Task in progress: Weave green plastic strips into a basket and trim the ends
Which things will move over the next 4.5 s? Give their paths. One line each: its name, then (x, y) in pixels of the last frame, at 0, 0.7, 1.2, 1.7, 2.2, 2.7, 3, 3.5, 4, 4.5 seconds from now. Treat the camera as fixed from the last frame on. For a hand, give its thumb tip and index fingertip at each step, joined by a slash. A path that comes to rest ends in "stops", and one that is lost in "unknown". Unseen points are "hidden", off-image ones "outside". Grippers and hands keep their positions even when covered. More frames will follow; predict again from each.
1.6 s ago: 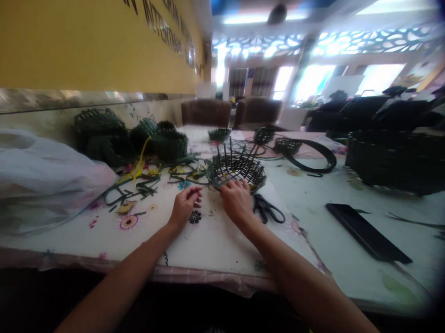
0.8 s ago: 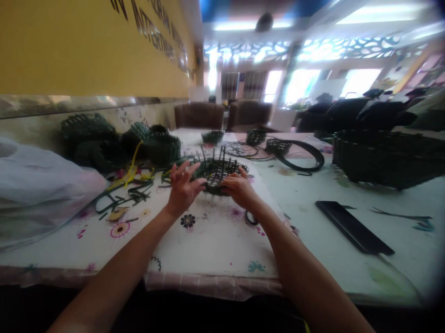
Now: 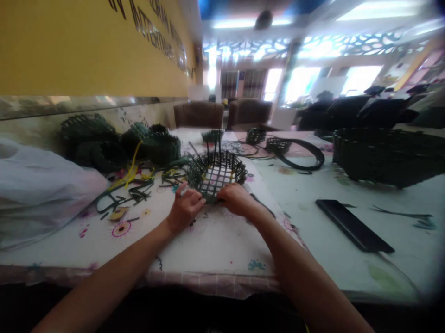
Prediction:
small green open-weave basket: (217, 177) (219, 183) (210, 185) stops
left hand: (202, 202)/(206, 202) (199, 209)/(202, 209) (202, 217)/(202, 219) (203, 216)/(204, 215) (201, 214)/(204, 213) (203, 214)/(204, 212) (203, 212)/(205, 209) (202, 211)/(205, 212) (202, 212)/(205, 212) (204, 214)/(212, 211)
right hand: (221, 202)/(220, 205) (215, 219)/(218, 217) (210, 219)/(216, 211) stops

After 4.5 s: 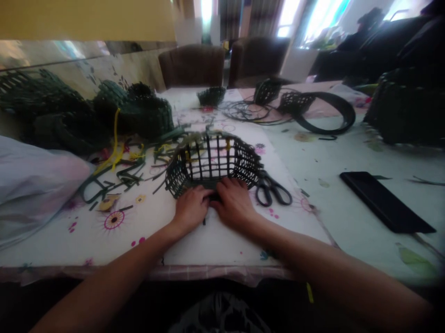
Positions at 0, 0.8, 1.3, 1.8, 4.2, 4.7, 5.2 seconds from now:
small green open-weave basket: (213, 165) (213, 165) (209, 163) (205, 165) (201, 164) (203, 163) (206, 159)
black-handled scissors: (269, 186) (269, 186) (265, 185) (262, 185) (231, 184) (270, 176) (279, 173)
left hand: (206, 198)/(215, 194) (207, 198)/(205, 197) (209, 198)/(207, 197) (215, 199)/(208, 199) (212, 198)/(208, 199) (212, 198)/(208, 198) (201, 187)/(203, 189)
right hand: (213, 200)/(217, 194) (216, 199)/(218, 193) (264, 176)/(271, 178) (257, 188)/(268, 182) (219, 169)/(223, 187) (247, 173)/(261, 183) (270, 175)/(279, 165)

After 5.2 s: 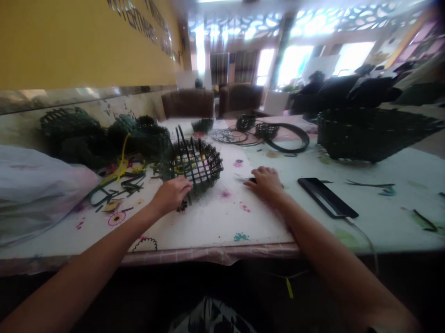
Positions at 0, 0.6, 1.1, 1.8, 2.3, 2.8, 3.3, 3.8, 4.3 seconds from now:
small green open-weave basket: (193, 166) (192, 163) (193, 166) (197, 168) (206, 177) (203, 178) (197, 181) (200, 180) (196, 178)
black-handled scissors: (252, 180) (263, 184) stops
left hand: (189, 187)/(191, 190) (179, 182)/(179, 170) (185, 188)/(189, 181) (167, 166)/(170, 164) (160, 182)/(166, 182) (172, 160)/(185, 165) (174, 165)/(185, 166) (173, 169)/(175, 161) (173, 178)/(170, 160)
right hand: (245, 182)/(252, 174) (213, 179)/(210, 163) (221, 172)/(214, 170) (225, 163)/(227, 159) (235, 157)/(226, 155) (227, 166)/(228, 157) (212, 172)/(215, 158) (221, 160)/(220, 157) (226, 156)/(219, 155)

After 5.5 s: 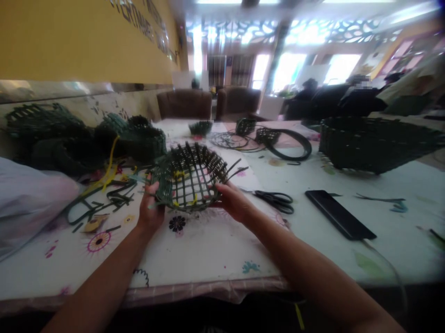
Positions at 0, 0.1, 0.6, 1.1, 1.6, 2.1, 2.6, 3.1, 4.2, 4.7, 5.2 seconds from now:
small green open-weave basket: (189, 177) (189, 175) (193, 168) (184, 167) (185, 170) (183, 175) (181, 174) (179, 171) (193, 183) (194, 181) (188, 181)
right hand: (216, 183)/(212, 178) (216, 184)/(213, 179) (226, 180)/(218, 169) (227, 174)/(225, 162) (236, 171)/(227, 171) (240, 185)/(228, 181) (232, 184)/(230, 186) (222, 184)/(228, 184) (223, 194)/(230, 193) (222, 193)/(229, 192) (215, 200)/(225, 199)

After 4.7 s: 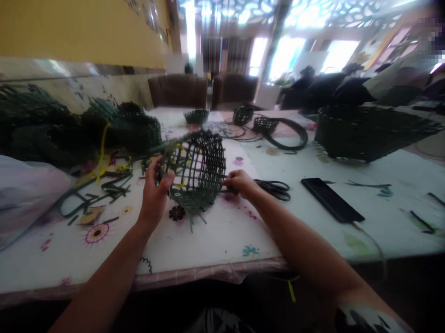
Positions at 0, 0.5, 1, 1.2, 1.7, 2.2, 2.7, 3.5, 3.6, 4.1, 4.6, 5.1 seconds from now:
small green open-weave basket: (193, 170) (186, 170) (194, 169) (199, 169) (196, 169) (188, 176) (191, 175) (185, 177) stops
left hand: (172, 172)/(165, 159) (157, 154)/(160, 161) (228, 167)/(229, 165) (221, 214)/(220, 209) (210, 206)/(209, 208) (206, 205)/(207, 202) (206, 200)/(206, 201) stops
right hand: (221, 183)/(228, 182) (214, 189)/(225, 188) unknown

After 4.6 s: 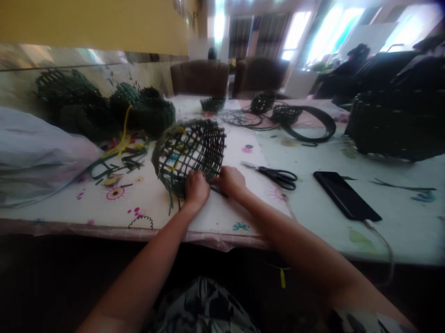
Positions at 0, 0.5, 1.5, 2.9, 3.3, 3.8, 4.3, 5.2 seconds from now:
left hand: (202, 178)/(204, 176) (204, 178)/(206, 178) (202, 178)/(203, 177) (200, 178)/(201, 176) (200, 179)/(200, 176) (197, 179)/(199, 178) (194, 180)/(196, 179) (194, 182)/(196, 180)
right hand: (212, 179)/(219, 178) (212, 179)/(217, 181) (214, 177)/(215, 179) (216, 181)/(214, 182) (218, 183)/(215, 184) (215, 183)/(212, 184) (205, 183)/(208, 184) (206, 182)/(207, 183)

